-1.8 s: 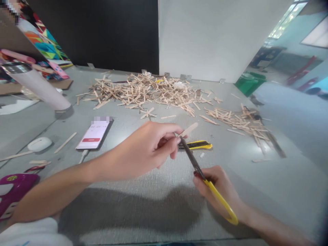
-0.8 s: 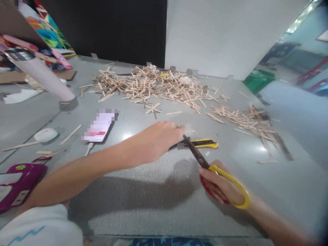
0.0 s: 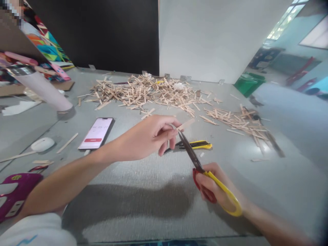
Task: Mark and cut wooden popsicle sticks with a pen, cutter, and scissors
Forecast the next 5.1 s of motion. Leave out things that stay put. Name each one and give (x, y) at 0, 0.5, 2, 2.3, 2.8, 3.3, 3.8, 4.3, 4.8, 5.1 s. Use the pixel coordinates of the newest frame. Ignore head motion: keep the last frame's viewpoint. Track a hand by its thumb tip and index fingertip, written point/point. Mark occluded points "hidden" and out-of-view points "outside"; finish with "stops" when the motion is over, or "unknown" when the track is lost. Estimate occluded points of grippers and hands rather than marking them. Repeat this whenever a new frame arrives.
scissors with yellow and red handles: (201, 170) (202, 171) (202, 167) (200, 166) (202, 167) (202, 176) (204, 177) (204, 176) (203, 178) (200, 179)
wooden popsicle stick: (182, 127) (182, 127) (178, 126) (176, 119) (167, 116) (192, 133) (198, 145) (191, 138) (175, 133) (171, 133)
left hand: (179, 133)/(182, 137) (179, 133)/(182, 140) (172, 127)/(173, 136) (171, 125)/(182, 114) (177, 117)/(169, 129) (189, 143)/(186, 143) (196, 152)/(192, 167) (184, 140)/(182, 142) (174, 128)/(172, 137) (174, 128)/(167, 142)
right hand: (191, 174)/(206, 191) (191, 174)/(207, 193) (192, 168)/(210, 196) (189, 169)/(203, 194) (191, 170)/(200, 185) (195, 187)/(194, 190) (197, 188)/(194, 191) (194, 184)/(201, 194) (193, 188)/(207, 200) (189, 188)/(207, 200)

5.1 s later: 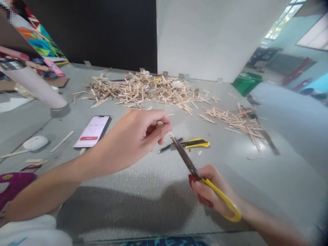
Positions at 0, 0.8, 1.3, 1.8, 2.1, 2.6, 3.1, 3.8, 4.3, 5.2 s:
scissors with yellow and red handles: (198, 177) (197, 175) (199, 173) (200, 172) (203, 170) (197, 172) (197, 172) (196, 174) (196, 173) (195, 167)
wooden popsicle stick: (168, 131) (169, 132) (174, 128) (174, 133) (171, 135) (173, 131) (173, 133) (176, 132) (173, 136) (173, 129)
left hand: (172, 126)/(165, 140) (172, 130)/(167, 144) (181, 127)/(171, 146) (177, 131)/(172, 146) (175, 132)/(169, 148) (175, 126)/(177, 141) (176, 129)/(178, 145) (183, 129)/(179, 144) (177, 133)/(168, 150) (178, 124)/(177, 138)
right hand: (187, 186)/(204, 198) (187, 178)/(203, 201) (189, 174)/(203, 193) (190, 173)/(211, 206) (191, 173)/(211, 202) (194, 176)/(200, 195) (186, 174)/(202, 197) (182, 173)/(199, 198) (185, 174)/(210, 207) (190, 170)/(197, 195)

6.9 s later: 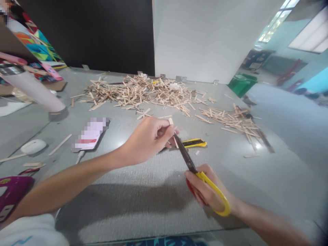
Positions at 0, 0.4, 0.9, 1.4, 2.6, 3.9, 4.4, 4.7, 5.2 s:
wooden popsicle stick: (173, 131) (175, 132) (172, 131) (171, 130) (174, 129) (171, 131) (169, 126) (169, 128) (170, 125)
left hand: (180, 127)/(178, 140) (181, 128)/(177, 140) (180, 126)/(173, 142) (180, 121)/(177, 135) (182, 124)/(181, 137) (182, 122)/(180, 134) (187, 132)/(174, 137) (189, 133)/(171, 143) (182, 135)/(177, 134)
right hand: (180, 172)/(200, 199) (185, 170)/(208, 203) (187, 169)/(208, 196) (189, 167)/(198, 193) (188, 167)/(200, 196) (189, 166)/(201, 193) (188, 167)/(199, 191) (187, 167)/(198, 191) (191, 169)/(196, 190)

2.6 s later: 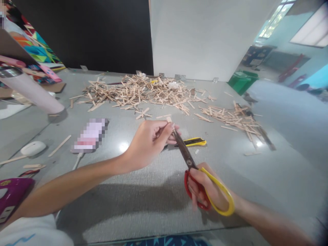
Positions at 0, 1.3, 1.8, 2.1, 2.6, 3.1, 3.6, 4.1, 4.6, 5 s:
left hand: (180, 124)/(179, 136) (180, 122)/(178, 133) (184, 131)/(172, 136) (186, 132)/(169, 143) (179, 134)/(175, 133) (173, 139)/(174, 141) (170, 136)/(167, 144) (166, 133)/(176, 137) (169, 135)/(169, 141) (165, 136)/(163, 145)
right hand: (187, 166)/(200, 195) (187, 165)/(200, 193) (186, 167)/(198, 191) (186, 166)/(198, 190) (190, 168)/(195, 190) (189, 170)/(199, 193) (183, 168)/(199, 191) (184, 170)/(206, 198) (186, 175)/(198, 194) (183, 171)/(199, 188)

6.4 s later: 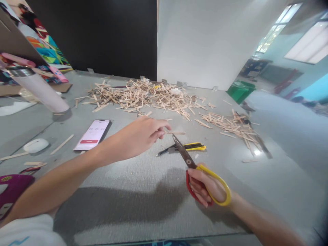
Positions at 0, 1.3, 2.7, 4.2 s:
scissors with yellow and red handles: (193, 166) (190, 168) (194, 168) (183, 172)
wooden popsicle stick: (173, 133) (170, 134) (173, 136) (162, 147)
left hand: (163, 130)/(171, 133) (166, 136)/(153, 146) (168, 141)/(158, 151) (157, 148)/(152, 151)
right hand: (186, 169)/(202, 191) (182, 172)/(198, 189) (189, 173)/(203, 197) (174, 177)/(196, 188)

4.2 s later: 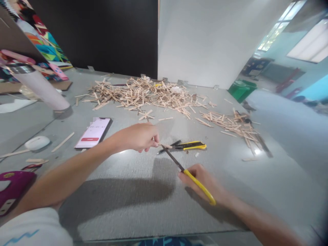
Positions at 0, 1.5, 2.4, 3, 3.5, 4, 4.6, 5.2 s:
scissors with yellow and red handles: (183, 170) (185, 161) (200, 152) stops
wooden popsicle stick: (162, 145) (164, 110) (179, 147) (186, 159) (187, 158) (188, 159) (186, 159) (185, 160)
left hand: (158, 146)/(153, 149) (161, 113)/(161, 123) (176, 143)/(175, 151) (185, 157)/(185, 164) (186, 156)/(183, 160) (175, 155)/(180, 164) (181, 156)/(183, 158) (175, 152)/(181, 148)
right hand: (175, 175)/(197, 186) (180, 165)/(193, 173) (189, 153)/(192, 166) (189, 159)/(191, 169) (190, 157)/(194, 172) (190, 156)/(197, 178) (190, 154)/(195, 175) (187, 160)/(195, 173)

